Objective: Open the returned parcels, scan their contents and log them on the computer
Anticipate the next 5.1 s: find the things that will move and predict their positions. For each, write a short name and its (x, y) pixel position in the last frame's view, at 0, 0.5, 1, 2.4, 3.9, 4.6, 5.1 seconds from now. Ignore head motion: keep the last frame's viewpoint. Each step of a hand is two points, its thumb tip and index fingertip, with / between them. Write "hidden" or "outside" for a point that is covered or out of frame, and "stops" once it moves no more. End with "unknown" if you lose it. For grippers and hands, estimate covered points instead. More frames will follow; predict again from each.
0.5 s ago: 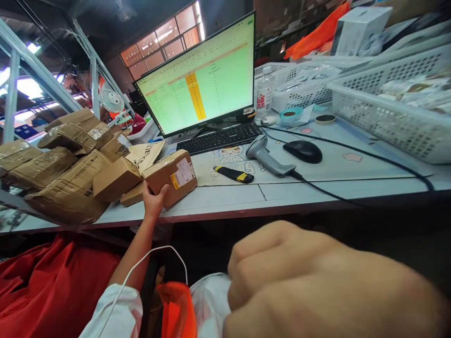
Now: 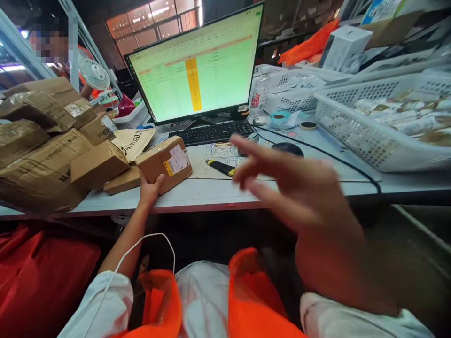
small flat cardboard parcel with white and yellow label: (165, 167) (165, 165) (167, 167) (171, 169) (176, 180) (205, 177) (201, 170)
grey handheld barcode scanner: (253, 152) (248, 148) (198, 182) hidden (251, 153) stops
black and yellow utility knife: (222, 168) (222, 168) (222, 168) (222, 168) (224, 192) (263, 190) (235, 171)

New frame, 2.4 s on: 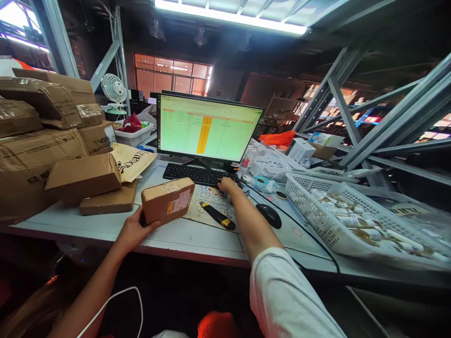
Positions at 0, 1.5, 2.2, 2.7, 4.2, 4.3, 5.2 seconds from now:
small flat cardboard parcel with white and yellow label: (168, 201) (167, 212) (209, 224) (199, 211) (194, 212) (194, 213) (184, 211)
black and yellow utility knife: (218, 216) (219, 242) (253, 247) (227, 220) (240, 216) (230, 202) hidden
left hand: (160, 220)/(152, 208) (161, 195)/(161, 193) (196, 258)/(200, 229) (205, 229)/(196, 209) (194, 229)/(190, 211) (194, 229)/(192, 214) (180, 227)/(183, 218)
right hand: (219, 184)/(220, 183) (205, 231)/(198, 220) (246, 243)/(249, 225) (221, 213)/(223, 200) (233, 223)/(223, 206) (229, 212)/(217, 197) (241, 215)/(224, 212)

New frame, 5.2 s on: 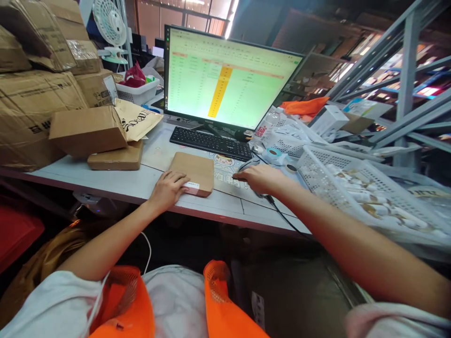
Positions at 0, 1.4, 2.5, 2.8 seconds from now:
left hand: (186, 187)/(190, 180) (188, 194)/(187, 175) (183, 186)/(185, 167) (179, 185)/(181, 176)
right hand: (249, 182)/(231, 178) (225, 180)/(218, 170) (198, 146)/(199, 151) (198, 147)/(199, 152)

